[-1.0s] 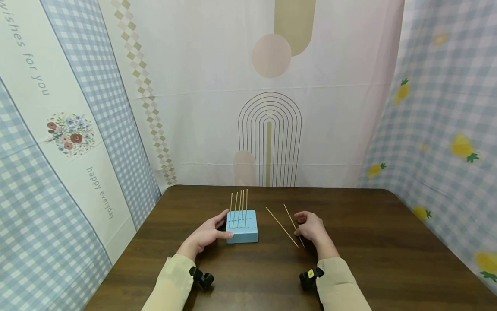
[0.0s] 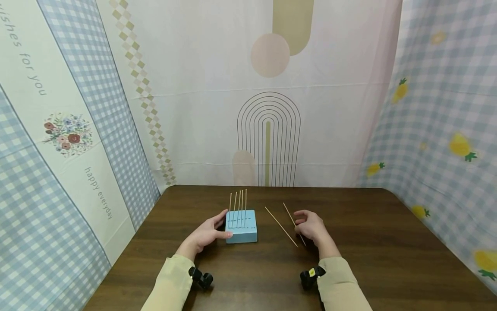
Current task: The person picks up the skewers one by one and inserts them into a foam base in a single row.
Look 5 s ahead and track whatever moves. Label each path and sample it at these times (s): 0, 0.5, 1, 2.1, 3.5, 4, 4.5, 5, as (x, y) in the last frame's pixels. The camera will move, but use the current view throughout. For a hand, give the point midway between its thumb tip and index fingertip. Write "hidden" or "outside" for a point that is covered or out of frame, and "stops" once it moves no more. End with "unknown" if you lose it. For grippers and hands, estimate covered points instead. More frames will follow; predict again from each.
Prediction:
thin wooden skewer: (294, 225) (293, 221) (292, 215) (274, 207) (254, 207) (250, 206) stops
right hand: (297, 222) (294, 218) (292, 210) (273, 203) (253, 205) (250, 206) (250, 208) (250, 211)

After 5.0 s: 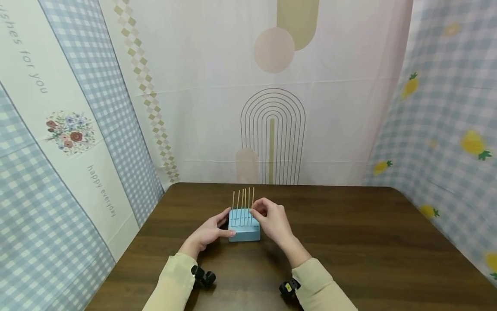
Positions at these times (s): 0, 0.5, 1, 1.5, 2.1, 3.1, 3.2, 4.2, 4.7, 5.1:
thin wooden skewer: (285, 226) (285, 226) (285, 226) (285, 226) (285, 227) (279, 208) (277, 203) (266, 199) stops
right hand: (253, 209) (252, 211) (269, 211) (286, 223) (289, 226) (276, 207) (273, 205) (263, 200) stops

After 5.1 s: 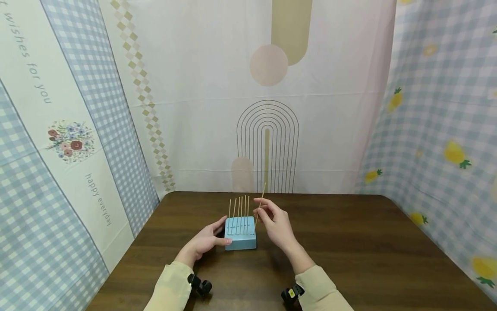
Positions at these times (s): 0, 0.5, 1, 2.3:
thin wooden skewer: (260, 207) (258, 208) (255, 214) (254, 218)
right hand: (257, 205) (256, 210) (254, 216) (254, 223)

